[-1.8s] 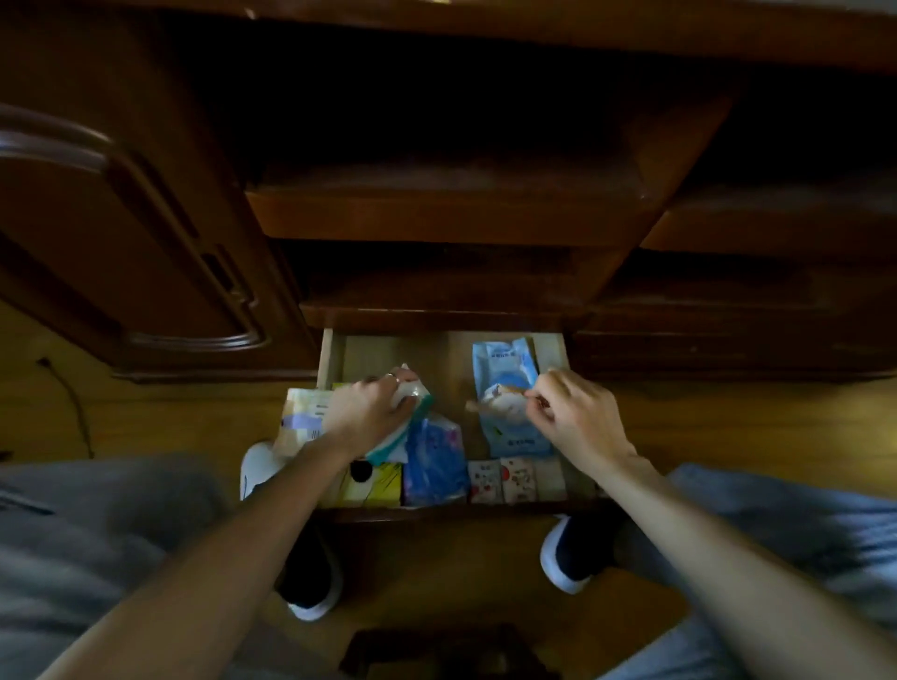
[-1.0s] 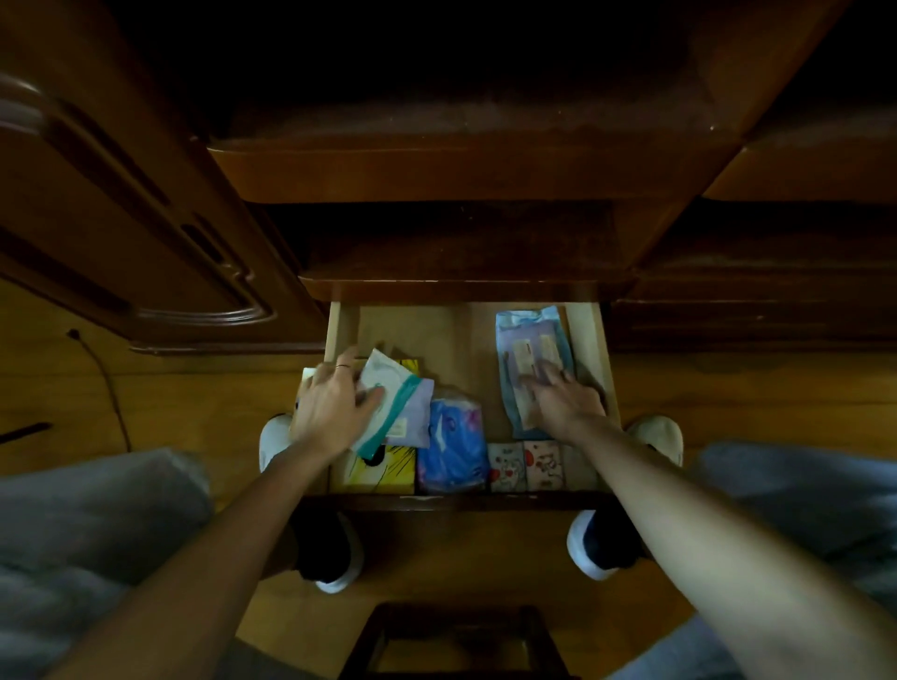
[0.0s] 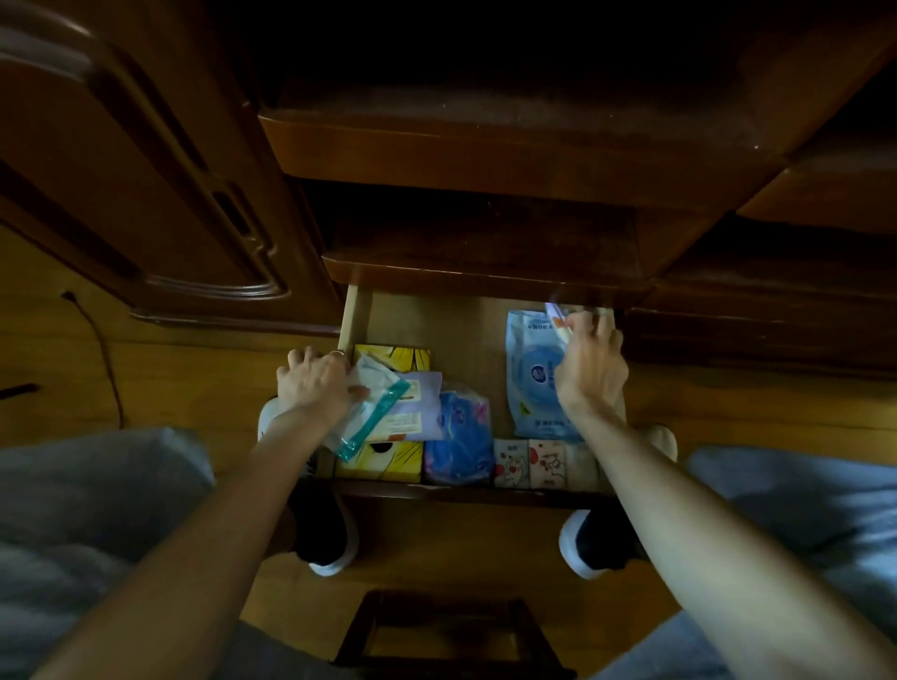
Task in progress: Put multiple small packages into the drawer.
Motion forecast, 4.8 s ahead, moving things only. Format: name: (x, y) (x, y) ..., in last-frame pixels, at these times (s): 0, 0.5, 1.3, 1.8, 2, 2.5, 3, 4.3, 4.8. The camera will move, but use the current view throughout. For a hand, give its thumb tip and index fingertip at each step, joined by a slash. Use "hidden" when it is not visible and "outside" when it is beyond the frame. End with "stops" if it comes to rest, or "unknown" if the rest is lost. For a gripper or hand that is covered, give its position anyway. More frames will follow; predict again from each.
white and teal wipes packet: (367, 405) (362, 414) (412, 312) (459, 352) (423, 370) (432, 380) (428, 383) (507, 344) (565, 377)
cream and lavender wipes packet: (404, 409) (402, 420) (498, 325) (525, 359) (573, 370) (527, 376) (551, 367) (560, 362) (560, 362)
small lavender wipes packet: (561, 329) (554, 363) (634, 476) (634, 476) (634, 476) hidden hidden hidden hidden
left hand: (370, 386)/(345, 364) (366, 399)/(350, 386) (406, 317)/(429, 323) (458, 346)/(457, 346) (426, 364)/(420, 365) (435, 369)/(425, 366) (433, 371)/(425, 369) (444, 357)/(449, 350) (423, 413)/(419, 389)
right hand: (567, 364)/(572, 329) (523, 375)/(526, 353) (521, 343)/(507, 315) (541, 355)/(554, 325) (598, 361)/(622, 319) (546, 379)/(546, 337) (525, 392)/(573, 339) (522, 344)/(536, 314) (551, 399)/(553, 356)

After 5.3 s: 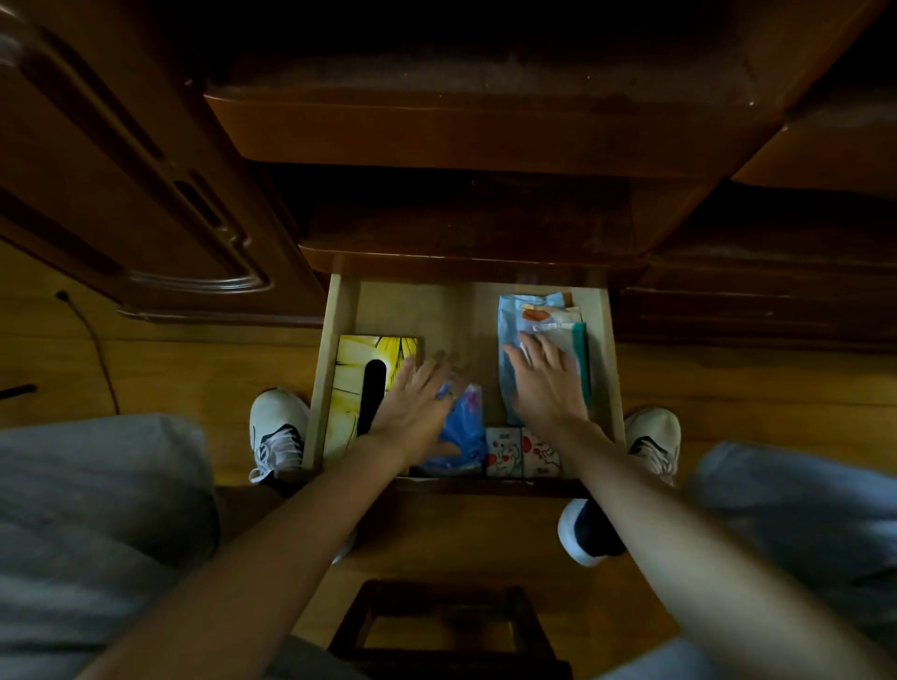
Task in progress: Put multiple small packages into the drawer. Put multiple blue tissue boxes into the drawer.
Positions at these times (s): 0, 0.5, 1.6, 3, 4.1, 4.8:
blue rectangular tissue pack: hidden outside outside outside (475, 324) (390, 311)
blue rectangular tissue pack: hidden hidden outside hidden (351, 372) (341, 365)
left hand: (459, 448)/(465, 371) (466, 416)/(463, 340) outside unknown
right hand: (513, 387)/(509, 340) (516, 352)/(513, 305) outside unknown

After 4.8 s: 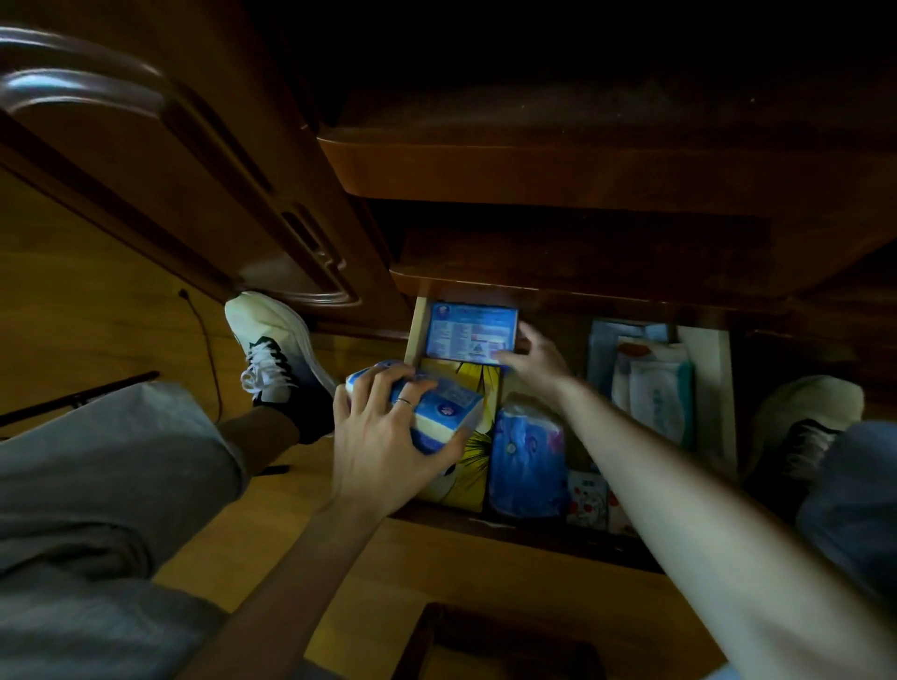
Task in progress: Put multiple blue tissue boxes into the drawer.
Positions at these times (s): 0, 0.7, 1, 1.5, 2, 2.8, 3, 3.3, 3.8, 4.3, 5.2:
blue rectangular tissue pack: (471, 334) (472, 334) (525, 336) (521, 353) (526, 355) (513, 340) (533, 358) (526, 363) (512, 468) (524, 467) (524, 467)
blue rectangular tissue pack: (425, 407) (415, 425) (427, 433) (435, 423) (422, 410) (404, 394) (409, 381) (417, 384) (433, 387) (532, 432) (553, 374)
soft blue plastic bag of tissues: (528, 460) (528, 460) (528, 460) (528, 460) (524, 474) (552, 406) (571, 410) (570, 405) (564, 474) (673, 462) (671, 410)
left hand: (462, 426)/(427, 384) (461, 478)/(411, 382) (448, 483)/(424, 377) (450, 467)/(397, 389) (441, 449)/(379, 380) (434, 422)/(351, 373) (440, 408)/(356, 365) (443, 411)/(366, 365) (458, 412)/(380, 364) (560, 441)/(481, 371) (581, 385)/(539, 323)
right hand: (496, 352)/(520, 324) (485, 365)/(507, 321) (533, 367)/(571, 309) (545, 400)/(533, 355) (521, 465)/(532, 414) (554, 373)/(554, 376) (568, 382)/(572, 367) (565, 373)/(548, 354) (552, 433)/(555, 435) (666, 415)/(677, 412) (675, 390)/(675, 373)

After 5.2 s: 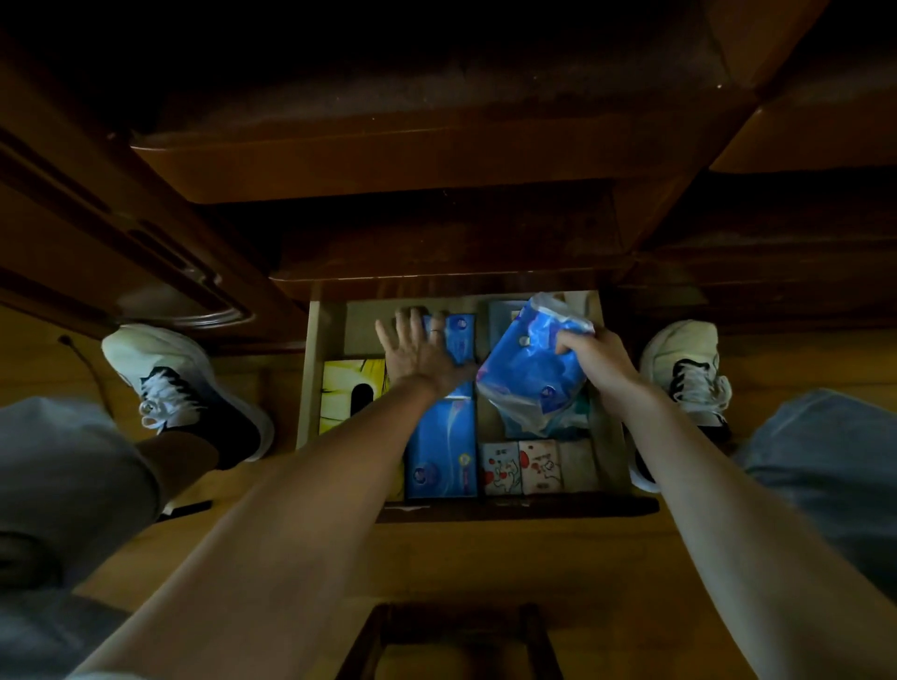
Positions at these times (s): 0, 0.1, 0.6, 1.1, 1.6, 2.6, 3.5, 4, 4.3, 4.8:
blue rectangular tissue pack: (446, 353) (444, 355) (453, 361) (453, 364) (438, 343) (416, 368) stops
soft blue plastic bag of tissues: (537, 365) (536, 363) (529, 363) (538, 372) (538, 370) (482, 338) (367, 390) (375, 330) (363, 326) (367, 326)
left hand: (480, 361)/(436, 309) (476, 360)/(426, 313) (479, 358)/(447, 322) (478, 387)/(451, 325) (464, 359)/(456, 345) (429, 332)/(418, 339) (327, 330)/(329, 378) (271, 361)/(273, 371) (299, 359)/(294, 353) (358, 369)/(352, 338)
right hand: (552, 349)/(554, 334) (552, 346)/(555, 333) (547, 350)/(550, 338) (554, 353)/(559, 340) (554, 353)/(561, 338) (498, 343)/(492, 331) (390, 361)/(395, 368) (403, 337)/(416, 339) (391, 321)/(422, 321) (385, 336)/(413, 319)

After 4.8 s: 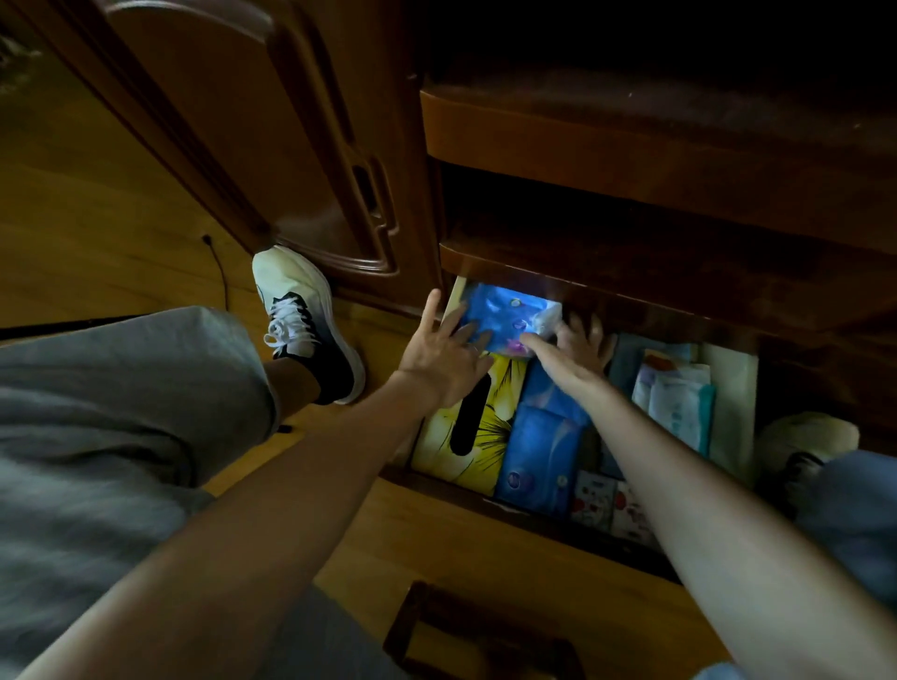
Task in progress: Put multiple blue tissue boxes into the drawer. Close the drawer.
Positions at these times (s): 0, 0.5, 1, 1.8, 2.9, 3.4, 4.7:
blue rectangular tissue pack: (559, 386) (559, 386) (559, 386) (562, 369) (562, 369) (565, 372) (575, 327)
wooden drawer: (580, 423) (580, 423) (580, 423) (580, 423) (580, 423) (580, 423) (591, 378)
left hand: (491, 358)/(487, 325) (491, 355)/(489, 338) (504, 348)/(494, 321) (471, 345)/(457, 287) (537, 363)/(509, 328) (528, 381)/(517, 326) (466, 452)/(483, 430)
right hand: (521, 334)/(543, 325) (522, 320)/(552, 320) (520, 327)/(531, 311) (559, 358)/(577, 362) (558, 363)/(583, 368) (551, 380)/(581, 384) (649, 511)/(633, 472)

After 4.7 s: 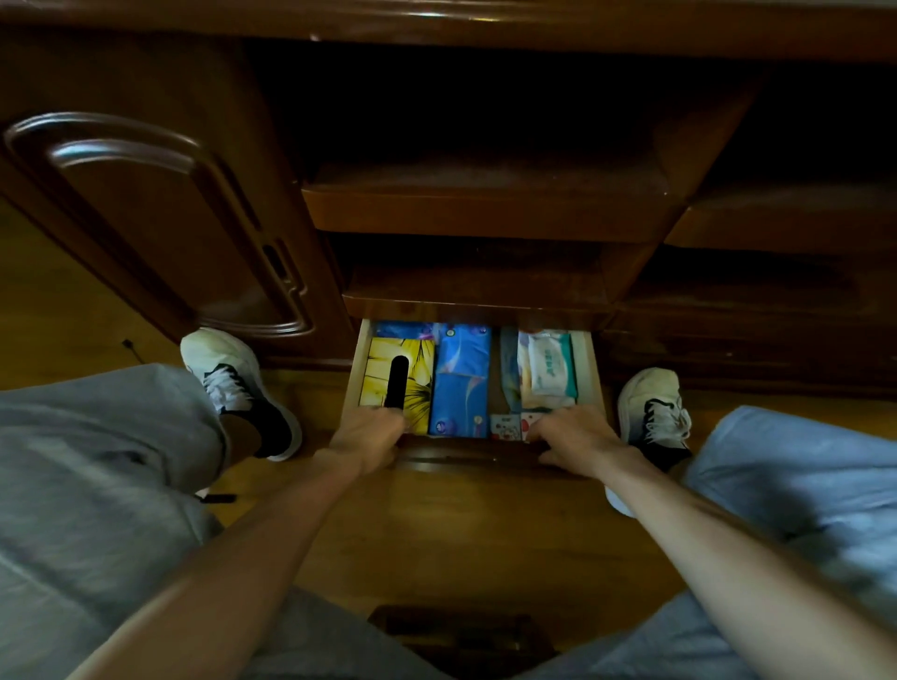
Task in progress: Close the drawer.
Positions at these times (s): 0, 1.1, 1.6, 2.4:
wooden drawer: (475, 367) (474, 357) (474, 342) (466, 333)
left hand: (393, 448)/(404, 428) (366, 407)/(373, 422) (380, 380)/(370, 384) (421, 359)/(375, 324)
right hand: (538, 454)/(523, 430) (550, 412)/(540, 422) (544, 373)/(542, 392) (505, 341)/(564, 342)

